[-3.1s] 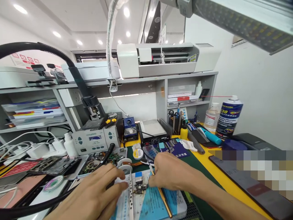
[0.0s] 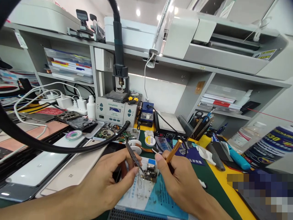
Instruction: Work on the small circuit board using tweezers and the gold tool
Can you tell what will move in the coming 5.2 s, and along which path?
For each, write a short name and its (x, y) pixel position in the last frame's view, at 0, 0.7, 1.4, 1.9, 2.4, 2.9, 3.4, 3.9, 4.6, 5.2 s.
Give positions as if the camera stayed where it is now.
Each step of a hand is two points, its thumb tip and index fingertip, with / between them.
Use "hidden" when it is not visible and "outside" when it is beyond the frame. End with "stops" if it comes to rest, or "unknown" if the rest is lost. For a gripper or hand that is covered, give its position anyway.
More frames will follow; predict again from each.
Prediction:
metal tweezers: (133, 156) (115, 163) (124, 168) (123, 168) (123, 167) (121, 172) (120, 173) (119, 175) (117, 181) (116, 185)
gold-handled knife tool: (172, 153) (184, 157) (176, 161) stops
left hand: (135, 168)/(140, 163) (133, 172)/(140, 167) (139, 175)/(146, 172) (139, 175)/(143, 177) (138, 173)/(142, 177) (137, 175)/(143, 179) (136, 175)/(141, 180) (136, 177)/(142, 180) (136, 180)/(141, 181) (135, 181)/(142, 182)
right hand: (157, 155)/(168, 174) (159, 158)/(163, 180) (154, 163)/(160, 185) (156, 161)/(160, 184) (155, 162)/(160, 185) stops

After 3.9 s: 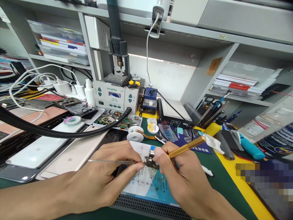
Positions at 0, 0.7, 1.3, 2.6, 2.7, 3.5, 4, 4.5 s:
metal tweezers: (117, 162) (115, 168) (114, 172) (111, 177) (111, 177) (110, 184) (110, 179) (111, 179)
left hand: (136, 164)/(144, 168) (136, 168)/(142, 169) (136, 168)/(143, 170) (135, 169)/(142, 172) (135, 169)/(142, 171) (136, 174)/(142, 174) (137, 171)/(143, 174) (137, 171)/(143, 173)

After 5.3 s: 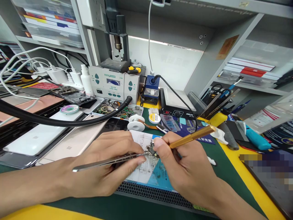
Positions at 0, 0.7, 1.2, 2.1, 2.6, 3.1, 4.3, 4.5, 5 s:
metal tweezers: (111, 161) (110, 163) (110, 164) (107, 168) (106, 170) (106, 171) (105, 169) (105, 168) (101, 168)
gold-handled knife tool: (188, 139) (188, 140) (188, 139) (189, 138) (188, 137) (188, 138) (189, 136) (189, 136) (196, 139)
right hand: (158, 141)/(172, 161) (157, 143)/(171, 163) (157, 142)/(172, 162) (157, 142)/(173, 162) (156, 143)/(173, 163) (157, 143)/(172, 163) (156, 142)/(170, 164) (155, 143)/(170, 165) (155, 145)/(168, 166)

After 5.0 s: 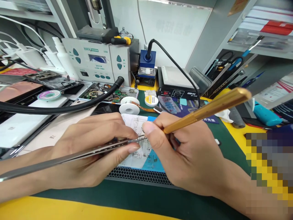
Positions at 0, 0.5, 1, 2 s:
metal tweezers: (78, 157) (78, 157) (98, 152) (106, 146)
gold-handled knife tool: (201, 114) (198, 112) (190, 119) (181, 122)
left hand: (133, 143)/(135, 143) (134, 145)/(135, 145) (130, 145)/(137, 145) (125, 144)/(129, 148)

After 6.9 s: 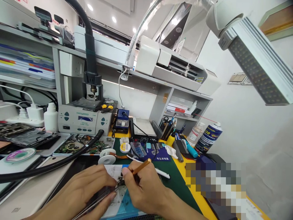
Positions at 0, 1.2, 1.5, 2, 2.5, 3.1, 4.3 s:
metal tweezers: hidden (86, 212) (86, 212) (85, 212) (85, 213) (85, 213) (100, 197)
gold-handled knife tool: (140, 168) (140, 171) (140, 171) (141, 166) (142, 166) (142, 166) (142, 160)
right hand: (124, 172)/(134, 183) (123, 174)/(132, 186) (123, 173)/(132, 185) (125, 170)/(134, 182) (124, 170)/(133, 182) (125, 170)/(133, 182) (126, 165)/(137, 179)

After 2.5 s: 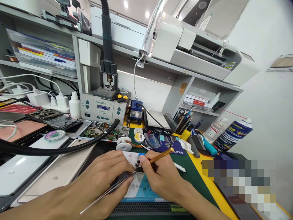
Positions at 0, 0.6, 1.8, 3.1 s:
metal tweezers: (109, 191) (109, 192) (121, 180) hidden
gold-handled knife tool: (160, 156) (160, 156) (159, 150) (157, 157)

